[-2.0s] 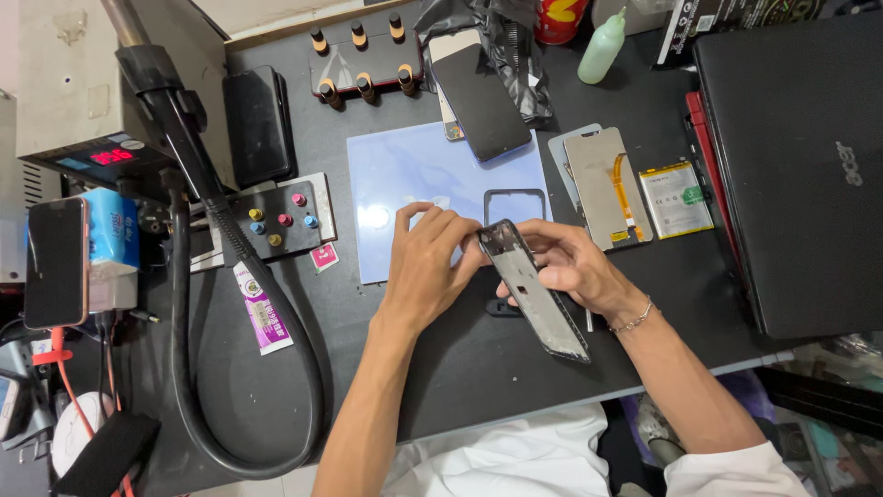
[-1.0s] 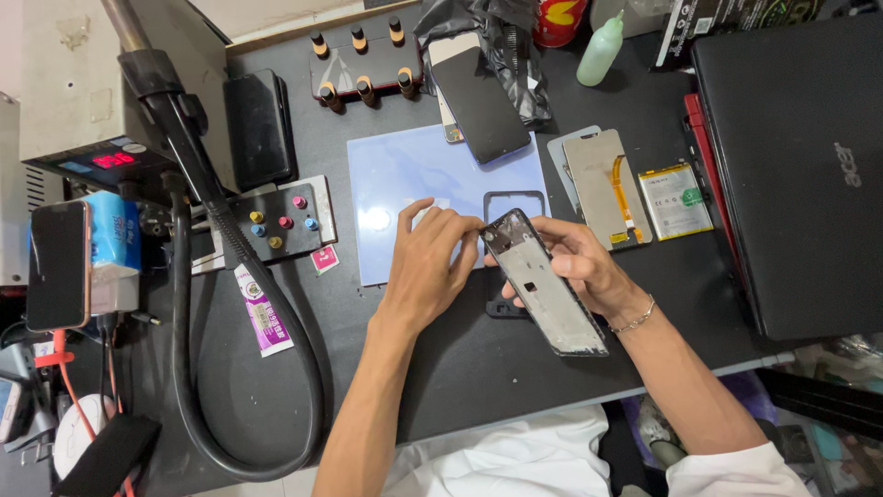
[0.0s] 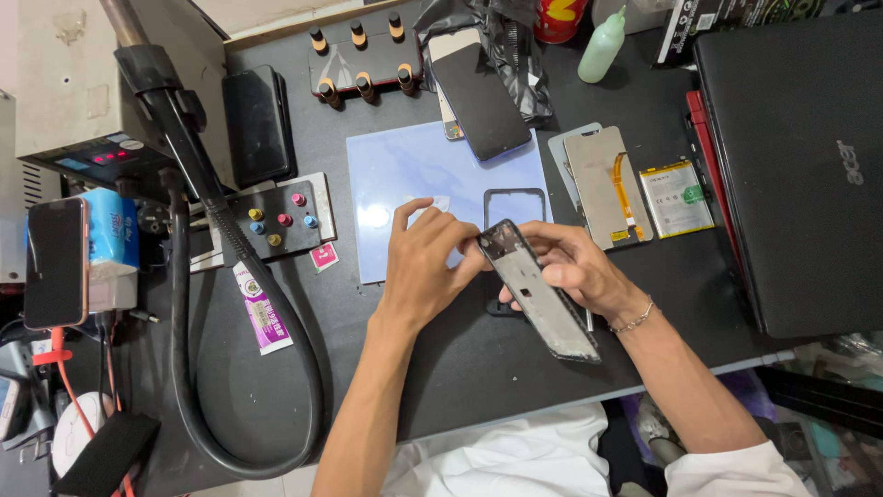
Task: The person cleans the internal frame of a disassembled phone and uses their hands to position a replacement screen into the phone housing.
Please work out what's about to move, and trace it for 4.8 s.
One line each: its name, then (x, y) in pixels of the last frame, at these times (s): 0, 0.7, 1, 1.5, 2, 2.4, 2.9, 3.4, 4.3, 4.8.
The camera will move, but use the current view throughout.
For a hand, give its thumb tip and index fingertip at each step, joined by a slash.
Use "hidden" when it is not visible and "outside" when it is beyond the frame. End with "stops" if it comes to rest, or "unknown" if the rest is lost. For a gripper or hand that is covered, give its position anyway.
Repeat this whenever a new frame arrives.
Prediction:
disassembled phone housing with silver inner plate: (538, 291) (529, 295) (534, 291) (530, 292) (534, 291) (534, 288) (536, 287) (537, 288) (529, 296) (519, 301)
right hand: (542, 271)/(499, 240) (536, 283)/(494, 240) (548, 273)/(499, 235) (537, 276)/(498, 236) (540, 273)/(500, 235) (549, 269)/(499, 235) (552, 268)/(499, 232) (548, 265)/(499, 236) (537, 285)/(495, 237) (525, 299)/(490, 246)

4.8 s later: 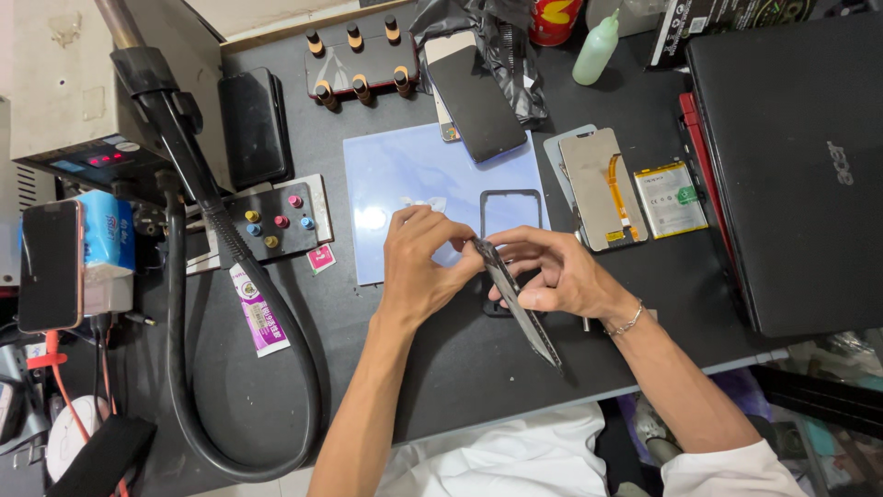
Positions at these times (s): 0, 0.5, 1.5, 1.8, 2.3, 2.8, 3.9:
disassembled phone housing with silver inner plate: (517, 301) (528, 303) (528, 304) (529, 300) (534, 293) (527, 304) (525, 300)
right hand: (524, 299)/(488, 246) (529, 291)/(489, 247) (530, 291)/(491, 244) (534, 284)/(491, 243) (547, 272)/(497, 238) (530, 288)/(491, 246) (529, 282)/(488, 246)

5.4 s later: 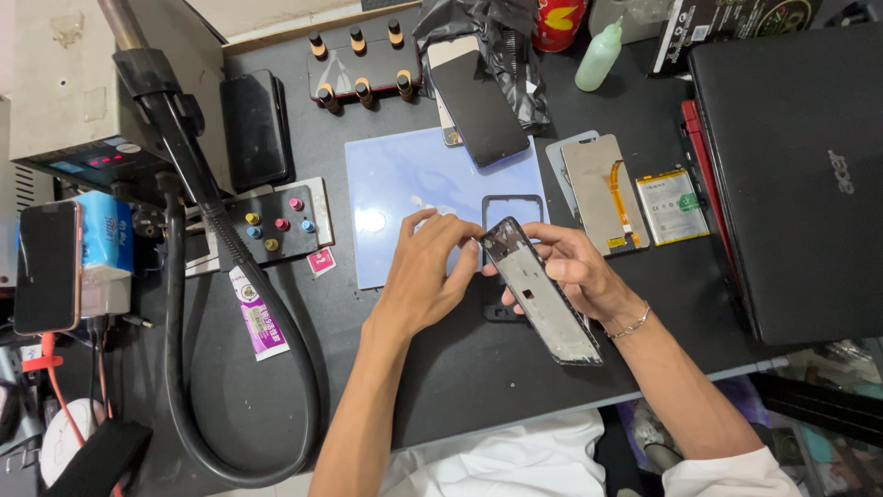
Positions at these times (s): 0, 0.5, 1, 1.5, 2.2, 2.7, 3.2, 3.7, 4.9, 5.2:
disassembled phone housing with silver inner plate: (539, 291) (526, 291) (520, 276) (526, 276) (533, 271) (515, 282) (508, 296) (534, 283) stops
left hand: (472, 245)/(477, 236) (479, 245)/(471, 251) (459, 236)/(453, 245) (466, 243)/(457, 254) (465, 239)/(472, 237) (468, 241)/(469, 232) (463, 248)/(460, 244) (462, 242)/(462, 235) stops
right hand: (548, 266)/(502, 238) (533, 270)/(496, 231) (492, 306)/(520, 205) (492, 306)/(523, 231) (495, 295)/(524, 242) (491, 297)/(509, 265) (488, 304)/(501, 280) (496, 305)/(530, 264) stops

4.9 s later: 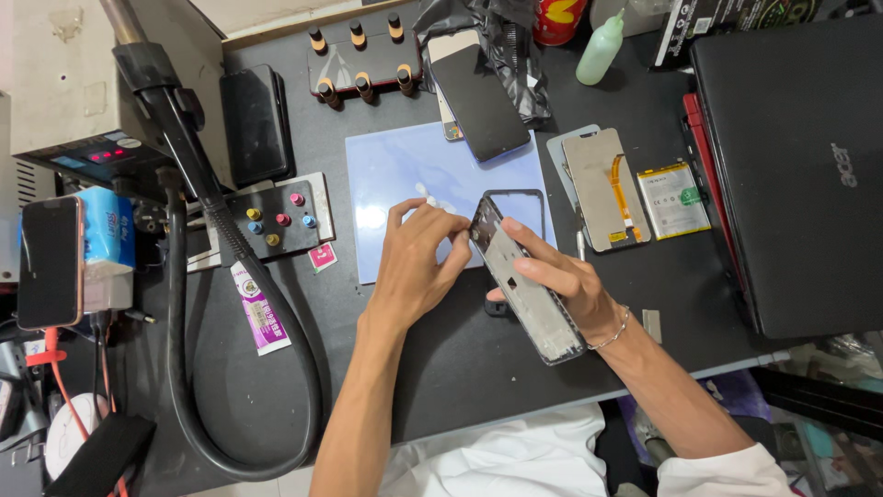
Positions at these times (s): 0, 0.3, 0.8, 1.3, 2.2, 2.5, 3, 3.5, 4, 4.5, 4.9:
right hand: (494, 295)/(525, 262) (492, 298)/(529, 264) (491, 306)/(512, 282) (497, 296)/(526, 274) stops

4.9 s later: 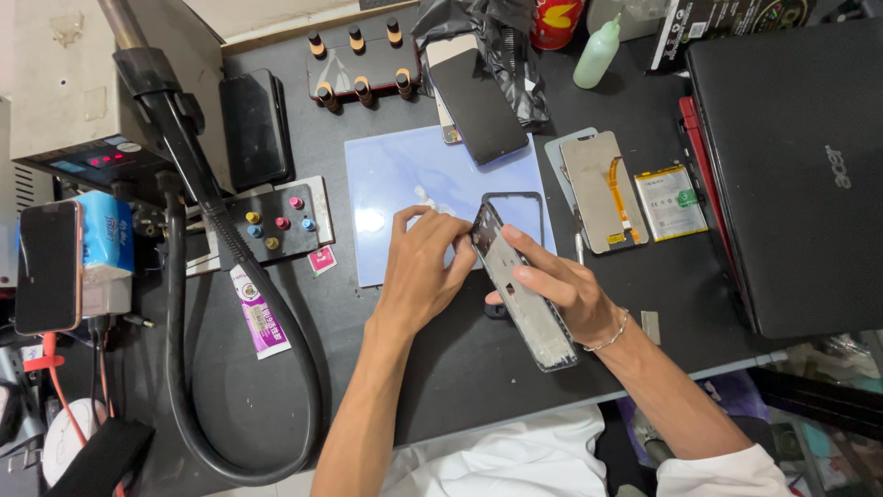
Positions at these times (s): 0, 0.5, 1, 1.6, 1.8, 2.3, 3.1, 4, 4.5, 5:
disassembled phone housing with silver inner plate: (523, 287) (529, 284) (519, 294) (511, 295) (509, 296) (534, 281) (532, 283) (529, 283) (539, 273) (540, 280)
left hand: (468, 239)/(468, 234) (465, 233)/(475, 230) (471, 240)/(476, 239) (468, 237)/(466, 238) (470, 238)/(463, 238) (469, 235)/(467, 237) (474, 239)/(463, 240) (470, 239)/(461, 244) (448, 232)/(448, 243) (463, 229)/(465, 224)
right hand: (494, 299)/(524, 272) (495, 297)/(531, 268) (493, 299)/(512, 281) (497, 289)/(498, 281) (491, 295)/(499, 283) (499, 294)/(534, 264) (496, 297)/(534, 265) (496, 292)/(528, 268) (503, 287)/(537, 255) (518, 299)/(537, 269)

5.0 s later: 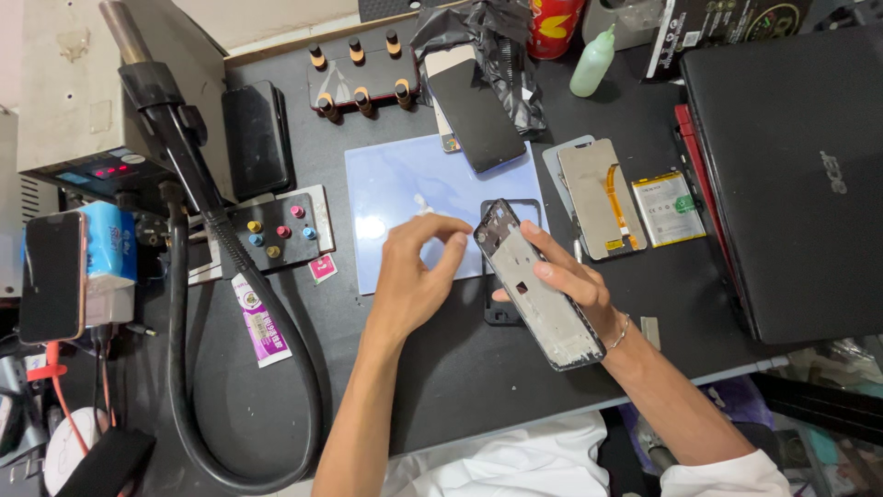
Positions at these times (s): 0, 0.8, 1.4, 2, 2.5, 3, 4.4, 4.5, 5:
disassembled phone housing with silver inner plate: (538, 286) (529, 302) (525, 302) (511, 303) (539, 280) (552, 264) (548, 264) (546, 265) (553, 257)
left hand: (462, 236)/(465, 230) (472, 253)/(473, 244) (462, 251)/(470, 248) (460, 256)/(453, 253) (456, 252)/(458, 248) (457, 254)/(462, 246) (466, 262)/(466, 257) stops
right hand: (517, 304)/(535, 275) (500, 306)/(530, 291) (501, 305)/(526, 292) (487, 313)/(505, 290) (514, 320)/(537, 244) (502, 300)/(541, 211) (511, 308)/(519, 215) (511, 310)/(521, 216) (517, 305)/(529, 208)

